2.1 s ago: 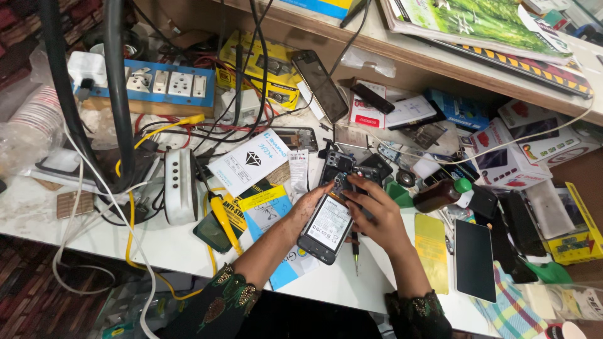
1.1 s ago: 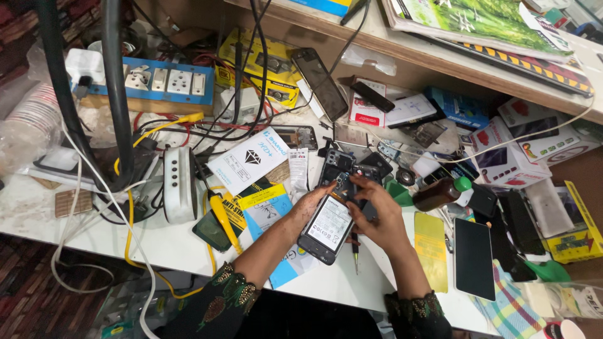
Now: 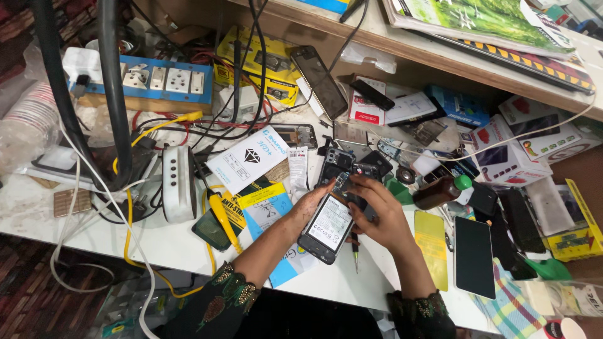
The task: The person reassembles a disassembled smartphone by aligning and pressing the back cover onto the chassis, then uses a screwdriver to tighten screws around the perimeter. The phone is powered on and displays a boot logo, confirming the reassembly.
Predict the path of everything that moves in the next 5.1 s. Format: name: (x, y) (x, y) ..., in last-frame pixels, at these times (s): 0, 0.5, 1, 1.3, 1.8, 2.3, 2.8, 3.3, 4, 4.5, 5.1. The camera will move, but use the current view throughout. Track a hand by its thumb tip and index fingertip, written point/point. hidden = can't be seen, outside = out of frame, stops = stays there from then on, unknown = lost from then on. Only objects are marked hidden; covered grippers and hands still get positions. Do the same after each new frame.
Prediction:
left hand: (328, 179)/(354, 195) (331, 179)/(354, 205) (334, 180)/(353, 207) (334, 182)/(355, 207) (333, 181)/(354, 204) (328, 177)/(355, 199) (333, 187)/(353, 202) (328, 185)/(348, 193) (328, 187)/(344, 198) (329, 189)/(339, 198) (332, 188)/(338, 197)

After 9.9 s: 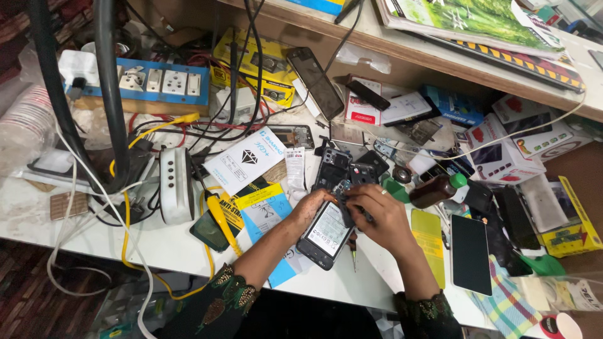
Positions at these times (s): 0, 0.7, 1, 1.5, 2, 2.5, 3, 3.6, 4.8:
left hand: (329, 189)/(341, 202) (325, 182)/(345, 188) (325, 177)/(342, 183) (324, 181)/(343, 181) (328, 180)/(348, 184) (334, 180)/(356, 203) (334, 185)/(351, 208) (335, 185)/(354, 206) (334, 182)/(353, 195)
right hand: (352, 209)/(352, 202) (334, 215)/(350, 195) (334, 215)/(343, 197) (339, 216)/(343, 196) (340, 217)/(343, 198) (345, 217)/(343, 201) (345, 218)/(344, 204) (345, 218)/(343, 203) (351, 226)/(367, 197)

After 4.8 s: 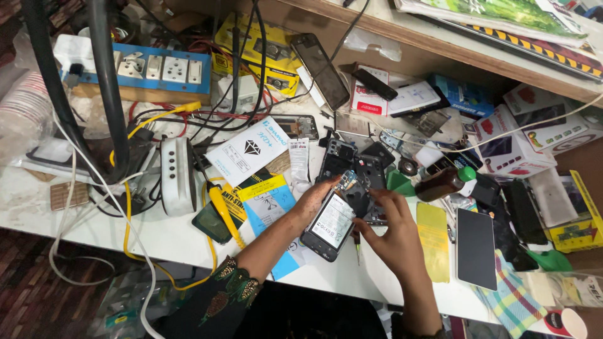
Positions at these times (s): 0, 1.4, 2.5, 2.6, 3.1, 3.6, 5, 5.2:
left hand: (338, 175)/(356, 188) (340, 179)/(356, 198) (341, 182)/(357, 201) (341, 182)/(359, 201) (339, 186)/(354, 204) (341, 194)/(348, 199) (335, 185)/(351, 199) (338, 187)/(352, 197)
right hand: (355, 221)/(371, 192) (356, 219)/(359, 193) (357, 218)/(353, 193) (356, 217)/(353, 193) (354, 219)/(352, 194) (355, 219)/(354, 192) (357, 218)/(362, 209) (358, 219)/(362, 208)

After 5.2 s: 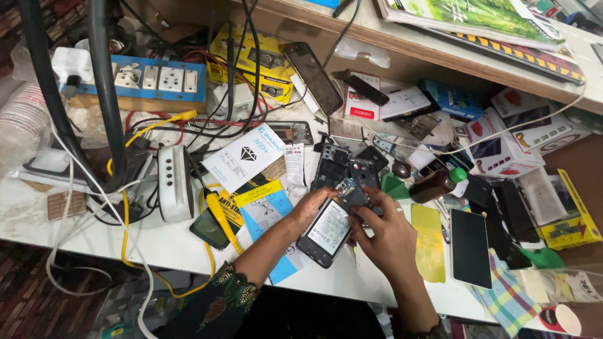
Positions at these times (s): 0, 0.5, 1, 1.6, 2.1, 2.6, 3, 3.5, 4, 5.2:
right hand: (353, 221)/(356, 210) (354, 221)/(354, 213) (353, 223)/(352, 213) (355, 223)/(358, 202) (360, 218)/(352, 198) (358, 219)/(343, 200) stops

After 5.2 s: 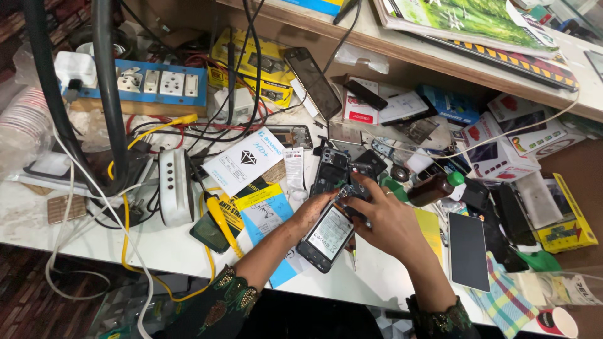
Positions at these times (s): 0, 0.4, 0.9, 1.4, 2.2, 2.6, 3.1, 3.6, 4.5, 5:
right hand: (358, 221)/(343, 201) (358, 220)/(342, 202) (353, 221)/(342, 204) (351, 221)/(339, 200) (349, 204)/(345, 198) (365, 174)/(372, 156) (354, 188)/(351, 163) (342, 198)/(334, 185) stops

